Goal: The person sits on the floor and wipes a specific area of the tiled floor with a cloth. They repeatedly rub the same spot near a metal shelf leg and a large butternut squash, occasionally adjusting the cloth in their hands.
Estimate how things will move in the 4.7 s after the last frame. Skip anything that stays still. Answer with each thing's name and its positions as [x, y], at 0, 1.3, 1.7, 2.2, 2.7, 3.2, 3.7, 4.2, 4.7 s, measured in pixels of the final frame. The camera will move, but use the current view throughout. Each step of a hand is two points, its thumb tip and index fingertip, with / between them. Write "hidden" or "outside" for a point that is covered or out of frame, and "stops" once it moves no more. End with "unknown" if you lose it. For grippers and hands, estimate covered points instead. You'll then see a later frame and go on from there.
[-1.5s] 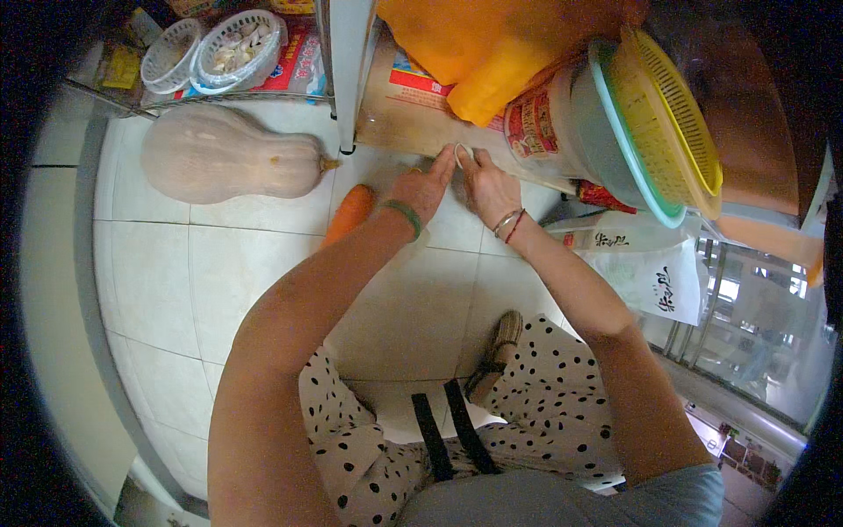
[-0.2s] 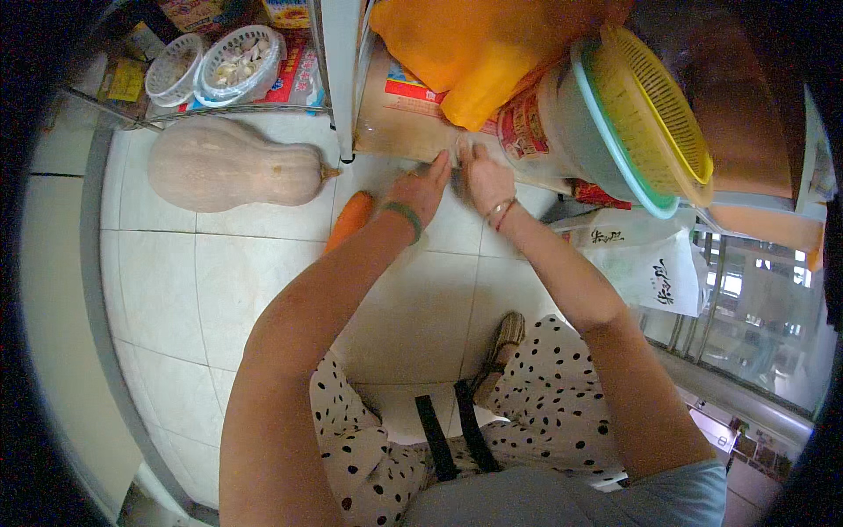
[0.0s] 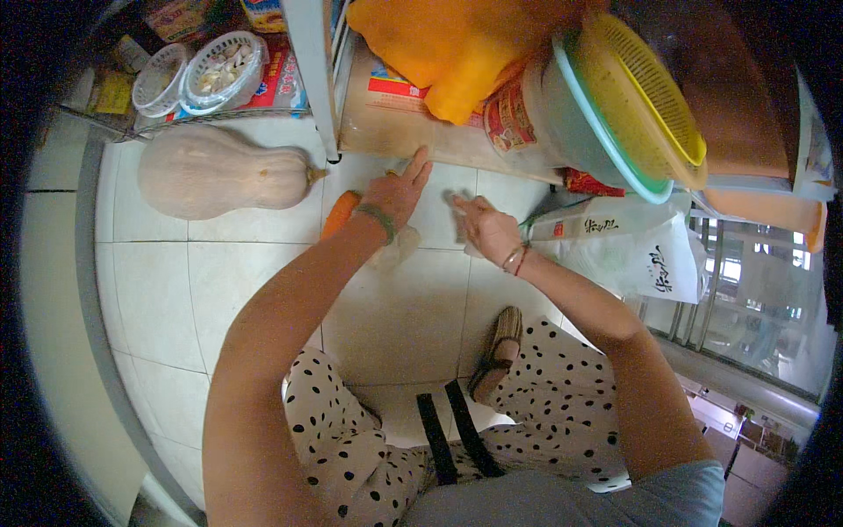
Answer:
grey-green cleaning cloth: [464, 219] [508, 205] [511, 233] [484, 226] [454, 189] [448, 191] [442, 187] [480, 188] [445, 191]
left hand: [403, 190]/[426, 161] [430, 160]/[435, 137] [447, 139]/[439, 123] [458, 123]/[448, 131] [450, 135]/[435, 152] [452, 138]/[436, 149] [441, 140]/[428, 148] [448, 147]/[439, 152] [444, 144]/[439, 149]
right hand: [470, 218]/[459, 194] [519, 189]/[524, 170] [512, 232]/[498, 209] [484, 209]/[474, 190] [467, 154]/[452, 155] [462, 160]/[451, 157] [452, 157]/[437, 156] [488, 166]/[474, 161] [452, 162]/[438, 159]

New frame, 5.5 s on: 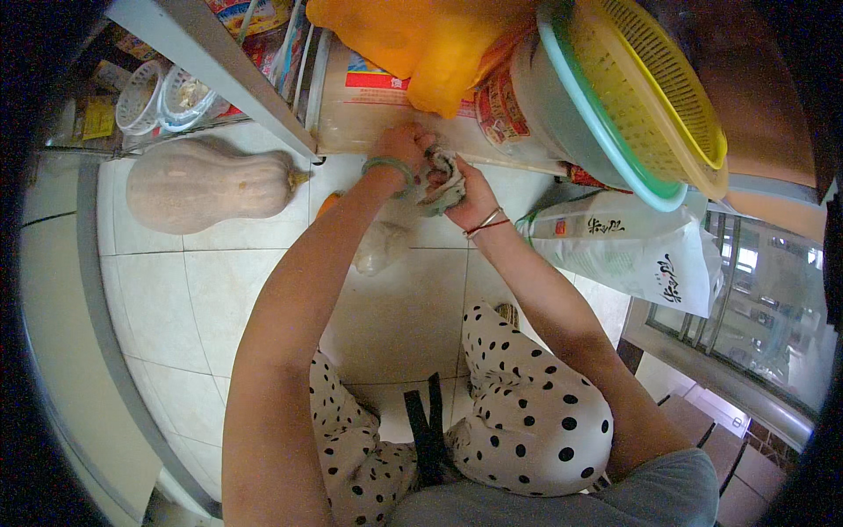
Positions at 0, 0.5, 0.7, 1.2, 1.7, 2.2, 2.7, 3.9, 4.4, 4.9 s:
grey-green cleaning cloth: [440, 180] [469, 186] [439, 184] [476, 181] [467, 181] [455, 188] [496, 216] [521, 205] [475, 202] [442, 211]
left hand: [429, 136]/[423, 143] [433, 139]/[427, 144] [429, 137]/[422, 142] [434, 137]/[430, 150] [431, 138]/[425, 143] [437, 137]/[433, 149] [433, 133]/[428, 139] [432, 153]/[438, 158] [437, 161]/[439, 169] [431, 183]/[422, 175]
right hand: [452, 154]/[435, 150] [481, 159]/[468, 151] [452, 151]/[432, 151] [488, 161]/[476, 152] [471, 154]/[463, 151] [453, 158]/[440, 156] [503, 196]/[489, 170] [535, 186]/[523, 175] [481, 162]/[467, 158] [465, 196]/[453, 182]

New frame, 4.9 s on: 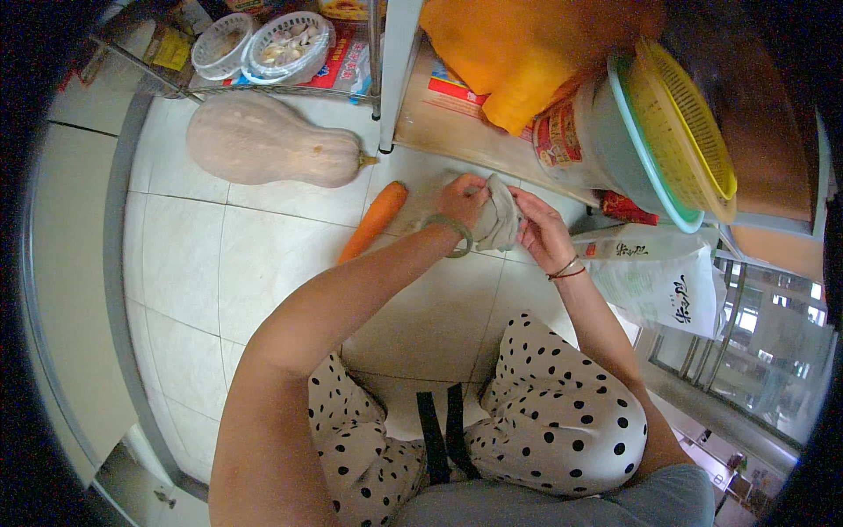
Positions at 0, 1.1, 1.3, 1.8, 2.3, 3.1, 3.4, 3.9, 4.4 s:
grey-green cleaning cloth: [495, 216] [517, 240] [546, 237] [535, 222] [525, 204] [500, 171] [500, 175] [499, 172] [494, 200]
left hand: [490, 190]/[482, 183] [498, 221]/[494, 211] [534, 221]/[529, 206] [519, 173]/[526, 185] [524, 233]/[521, 219] [492, 173]/[474, 183] [497, 175]/[478, 185] [485, 178]/[479, 162] [480, 189]/[478, 166]
right hand: [520, 205]/[510, 192] [563, 210]/[556, 204] [572, 205]/[560, 202] [580, 222]/[568, 217] [520, 214]/[527, 192] [508, 166]/[507, 156] [507, 169]/[507, 160] [506, 169]/[506, 158] [502, 184]/[502, 177]

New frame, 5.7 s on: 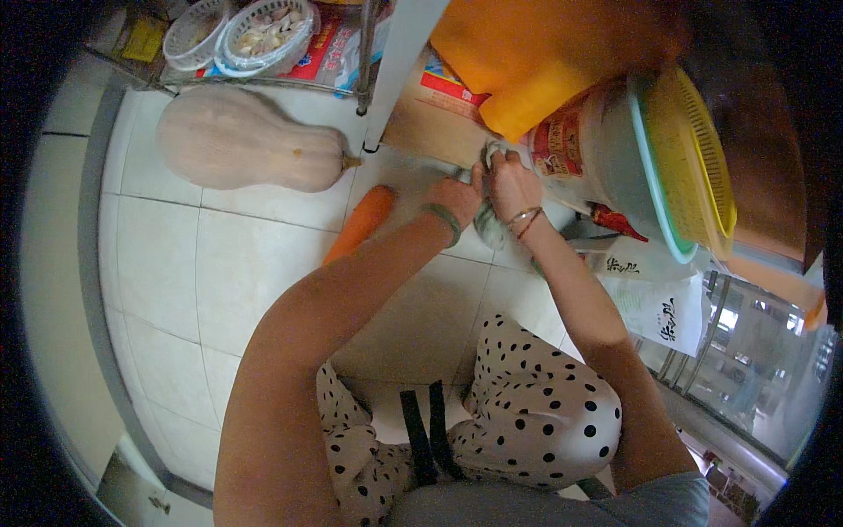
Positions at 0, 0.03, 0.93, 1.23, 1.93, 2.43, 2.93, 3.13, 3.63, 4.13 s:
grey-green cleaning cloth: [490, 198] [489, 186] [483, 175] [504, 242] [498, 201] [491, 177] [493, 164] [486, 152] [491, 153] [514, 161]
left hand: [470, 191]/[472, 164] [469, 190]/[472, 162] [457, 183]/[470, 158] [476, 195]/[477, 178] [472, 206]/[464, 203] [471, 193]/[475, 160] [477, 191]/[473, 163] [480, 188]/[472, 168] [491, 177]/[470, 180] [487, 200]/[492, 169]
right hand: [500, 174]/[498, 164] [500, 169]/[498, 160] [494, 167]/[493, 161] [516, 201]/[509, 211] [537, 185]/[532, 179] [504, 179]/[505, 171] [492, 177]/[499, 169] [487, 160]/[495, 154] [494, 162]/[498, 154] [515, 163]/[522, 159]

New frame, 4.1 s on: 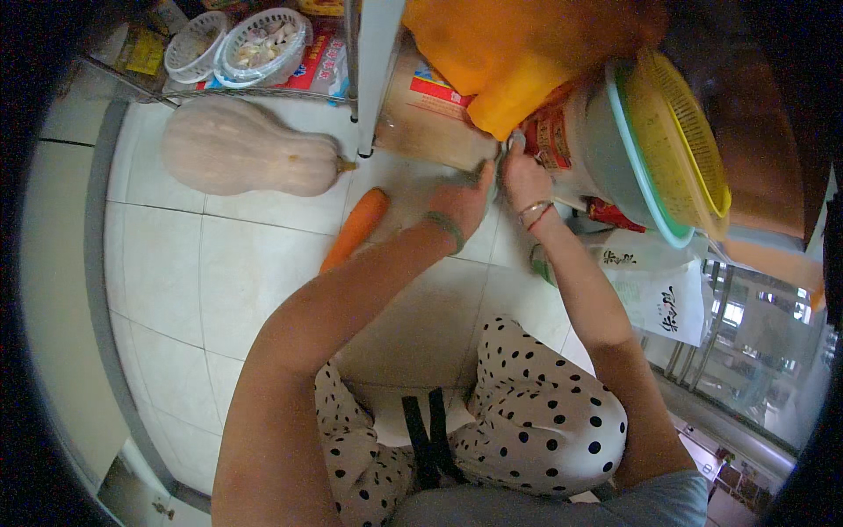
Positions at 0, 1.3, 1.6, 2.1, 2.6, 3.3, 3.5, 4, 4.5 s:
grey-green cleaning cloth: [506, 158] [486, 166] [482, 161] [482, 171] [476, 169] [476, 168] [476, 154] [474, 181] [502, 157]
left hand: [480, 197]/[485, 167] [470, 193]/[469, 162] [465, 187]/[462, 157] [470, 196]/[467, 165] [471, 195]/[462, 170] [471, 196]/[465, 169] [470, 192]/[457, 173] [473, 224]/[456, 215] [487, 185]/[483, 153]
right hand: [508, 160]/[515, 156] [490, 180]/[493, 173] [487, 168]/[489, 162] [486, 186]/[489, 181] [484, 172]/[485, 165] [483, 184]/[485, 177] [481, 161]/[486, 157] [482, 167]/[485, 165] [503, 172]/[506, 166]

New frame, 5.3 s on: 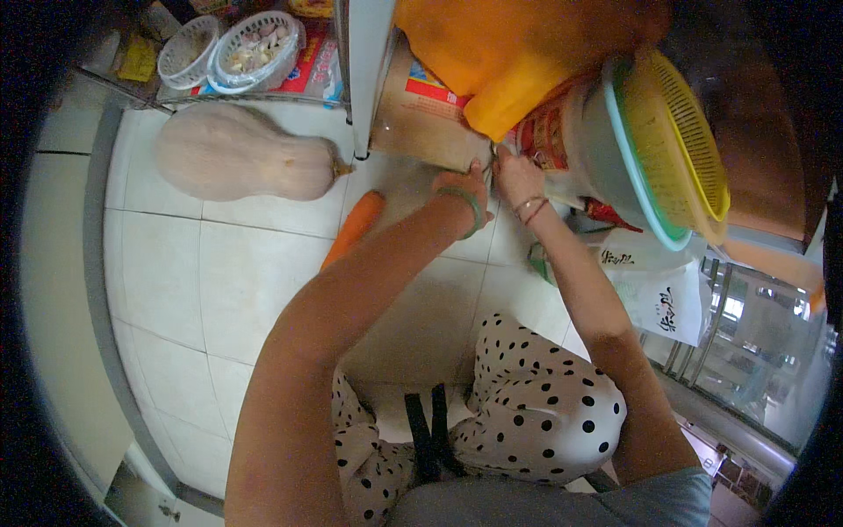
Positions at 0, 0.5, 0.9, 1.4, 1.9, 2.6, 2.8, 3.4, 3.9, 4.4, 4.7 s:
grey-green cleaning cloth: [493, 165] [493, 170] [489, 165] [491, 176] [483, 171] [479, 168] [476, 166] [473, 158] [463, 179] [521, 225] [489, 213]
left hand: [488, 218]/[475, 158] [477, 218]/[471, 158] [470, 208]/[456, 161] [485, 187]/[468, 168] [471, 217]/[469, 162] [455, 212]/[461, 169] [461, 208]/[465, 166] [459, 216]/[463, 170] [466, 226]/[464, 200] [526, 291]/[530, 264] [450, 211]/[451, 190]
right hand: [501, 166]/[501, 162] [498, 182]/[499, 173] [495, 177]/[496, 169] [493, 191]/[495, 184] [485, 183]/[487, 179] [485, 179]/[487, 176] [487, 171]/[487, 167] [478, 166]/[483, 164] [471, 191]/[470, 185] [515, 214]/[510, 207] [493, 177]/[497, 175]

